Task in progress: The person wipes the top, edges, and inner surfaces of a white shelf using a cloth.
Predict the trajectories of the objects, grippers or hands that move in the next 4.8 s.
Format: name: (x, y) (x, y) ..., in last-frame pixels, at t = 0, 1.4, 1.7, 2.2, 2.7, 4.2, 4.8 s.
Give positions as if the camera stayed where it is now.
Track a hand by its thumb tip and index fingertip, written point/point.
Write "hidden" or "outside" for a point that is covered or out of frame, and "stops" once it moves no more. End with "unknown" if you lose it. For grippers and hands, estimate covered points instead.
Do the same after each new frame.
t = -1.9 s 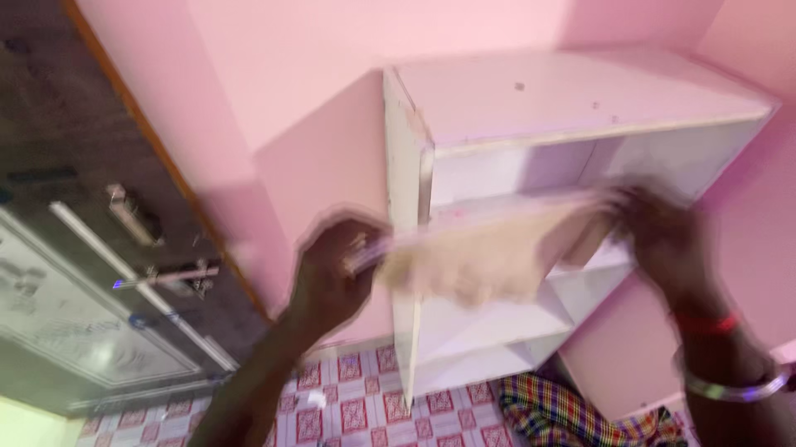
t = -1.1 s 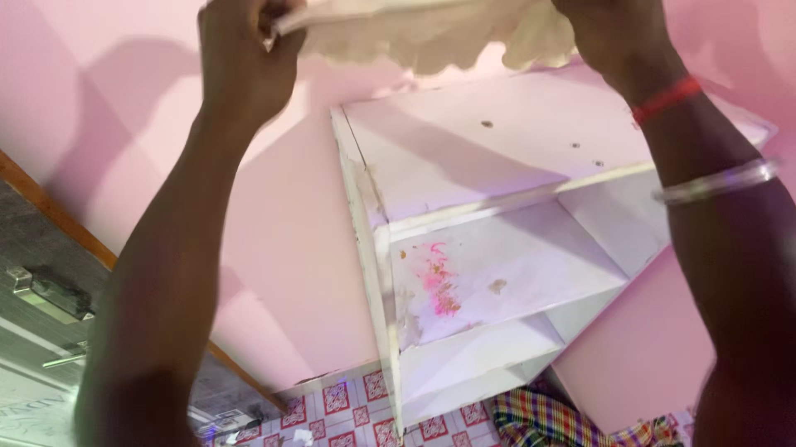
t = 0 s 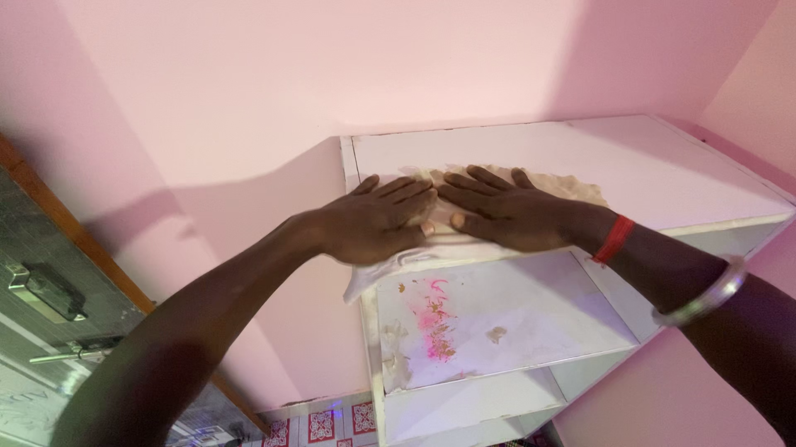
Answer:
beige cleaning cloth: (448, 223) (462, 215) (445, 202) (436, 197) (413, 194) (428, 224) (400, 130)
left hand: (427, 231)/(427, 189) (422, 198)/(413, 197) (415, 183)/(409, 184) (412, 184)/(410, 182) (392, 185)/(389, 183) (400, 237)/(409, 222) (393, 133)/(386, 139)
right hand: (456, 223)/(440, 185) (479, 206)/(449, 185) (470, 199)/(437, 177) (459, 202)/(437, 178) (439, 205)/(425, 169) (456, 249)/(425, 212) (413, 141)/(398, 119)

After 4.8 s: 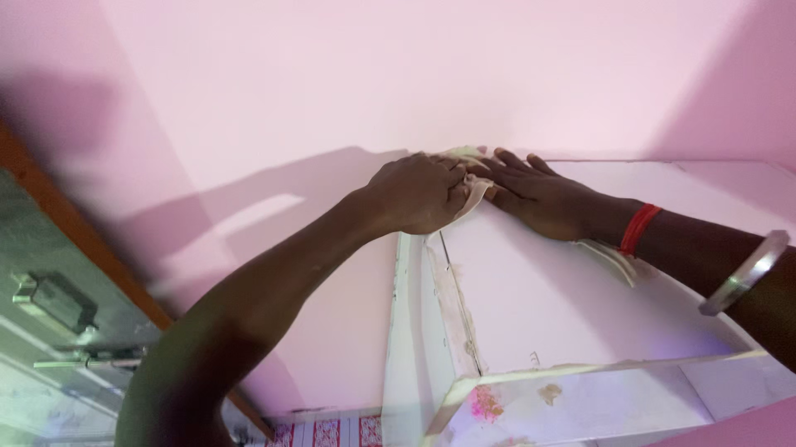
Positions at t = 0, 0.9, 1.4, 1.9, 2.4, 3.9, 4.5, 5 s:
beige cleaning cloth: (476, 180) (451, 247) (445, 169) (462, 278) (584, 374) outside outside outside
left hand: (471, 186)/(457, 188) (424, 260)/(419, 253) (436, 181)/(433, 169) (427, 338)/(452, 279) outside/(557, 408) outside outside outside
right hand: (491, 195)/(474, 164) (495, 273)/(461, 238) (451, 192)/(441, 157) (487, 311)/(456, 262) (648, 440)/(588, 361) outside outside outside

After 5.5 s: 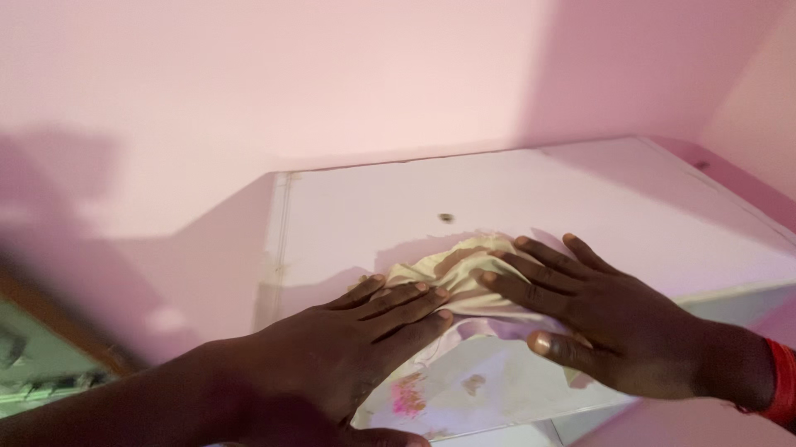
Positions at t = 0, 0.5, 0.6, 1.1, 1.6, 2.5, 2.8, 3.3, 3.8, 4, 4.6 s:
beige cleaning cloth: (466, 283) (410, 302) (414, 292) (404, 189) (408, 155) (433, 262) (462, 232) (465, 150) (465, 145) (477, 177) (522, 250)
left hand: outside/(444, 308) outside/(400, 334) outside/(409, 323) (422, 233)/(408, 227) (439, 185)/(413, 169) (395, 346)/(432, 310) (440, 292)/(457, 267) (466, 190)/(452, 156) (466, 184)/(450, 147) (468, 235)/(458, 189) (482, 340)/(509, 279)
right hand: (528, 339)/(487, 268) (464, 323)/(416, 279) (449, 301)/(406, 262) (414, 204)/(391, 170) (421, 175)/(400, 148) (490, 292)/(449, 246) (498, 254)/(463, 218) (486, 175)/(455, 140) (480, 170)/(460, 134) (506, 207)/(478, 167) (590, 286)/(539, 243)

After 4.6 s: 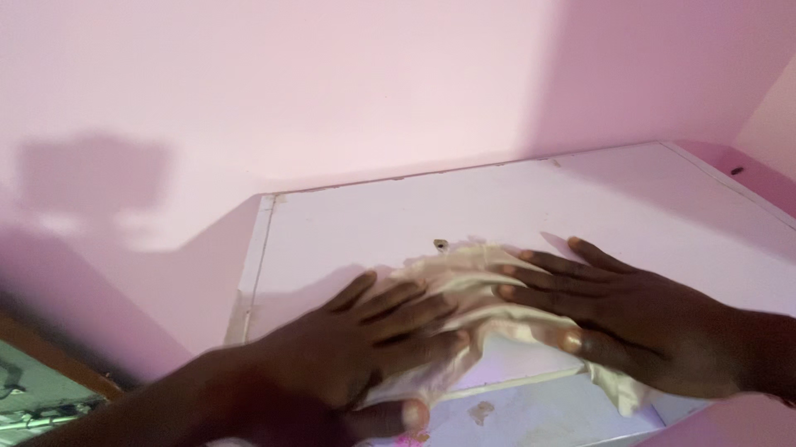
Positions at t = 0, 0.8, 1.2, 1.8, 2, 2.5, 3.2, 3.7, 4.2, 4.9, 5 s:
beige cleaning cloth: (475, 298) (476, 162) (503, 225) (546, 254) (554, 247) (535, 194) (513, 165) (543, 239) (583, 286) (590, 203) (590, 192)
left hand: (418, 416)/(459, 333) (483, 199)/(462, 155) (494, 325)/(476, 232) (535, 345)/(537, 265) (537, 319)/(544, 261) (535, 252)/(533, 197) (522, 244)/(505, 166) (513, 417)/(532, 269) (549, 403)/(565, 295) (594, 262)/(588, 198) (598, 250)/(585, 189)
right hand: (558, 342)/(499, 286) (476, 187)/(470, 150) (532, 253)/(515, 199) (571, 315)/(555, 250) (583, 303)/(556, 244) (556, 234)/(529, 183) (536, 201)/(521, 160) (613, 269)/(593, 249) (649, 328)/(613, 278) (611, 213)/(603, 198) (607, 198)/(598, 181)

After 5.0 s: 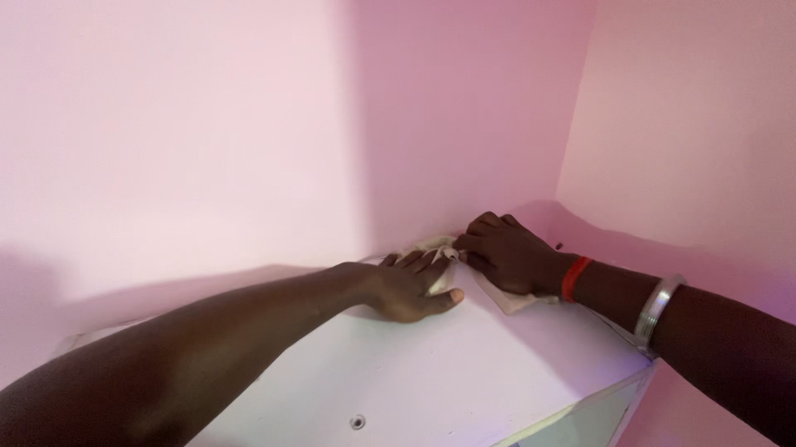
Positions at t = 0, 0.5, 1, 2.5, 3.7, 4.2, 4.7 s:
beige cleaning cloth: (450, 258) (465, 240) (518, 265) outside (524, 359) (613, 316) (666, 322)
left hand: (460, 302)/(448, 257) (489, 283)/(462, 233) (528, 339)/(527, 262) outside outside/(525, 386) (690, 428)/(619, 334) (760, 426)/(673, 338)
right hand: (463, 261)/(457, 250) (481, 252)/(472, 234) (555, 275)/(541, 254) outside (512, 398)/(530, 349) (595, 350)/(609, 316) (685, 344)/(642, 314)

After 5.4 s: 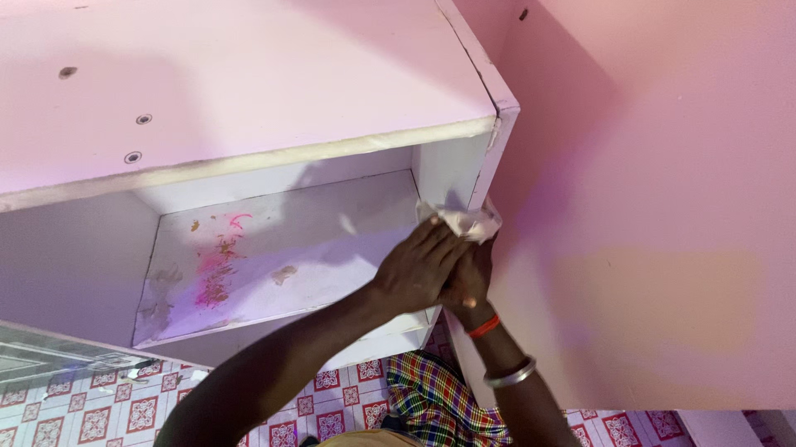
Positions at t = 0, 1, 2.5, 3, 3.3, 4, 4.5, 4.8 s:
beige cleaning cloth: (464, 223) (449, 257) (364, 280) (256, 293) (162, 308) (37, 313) outside outside
left hand: (468, 303)/(463, 237) (458, 325)/(443, 268) (356, 354)/(360, 294) (256, 357)/(247, 310) (180, 366)/(159, 327) (54, 336)/(35, 316) outside outside
right hand: (429, 252)/(443, 219) (419, 291)/(443, 257) (376, 294)/(381, 285) (274, 304)/(267, 300) (173, 319)/(167, 316) (44, 315)/(40, 313) outside outside

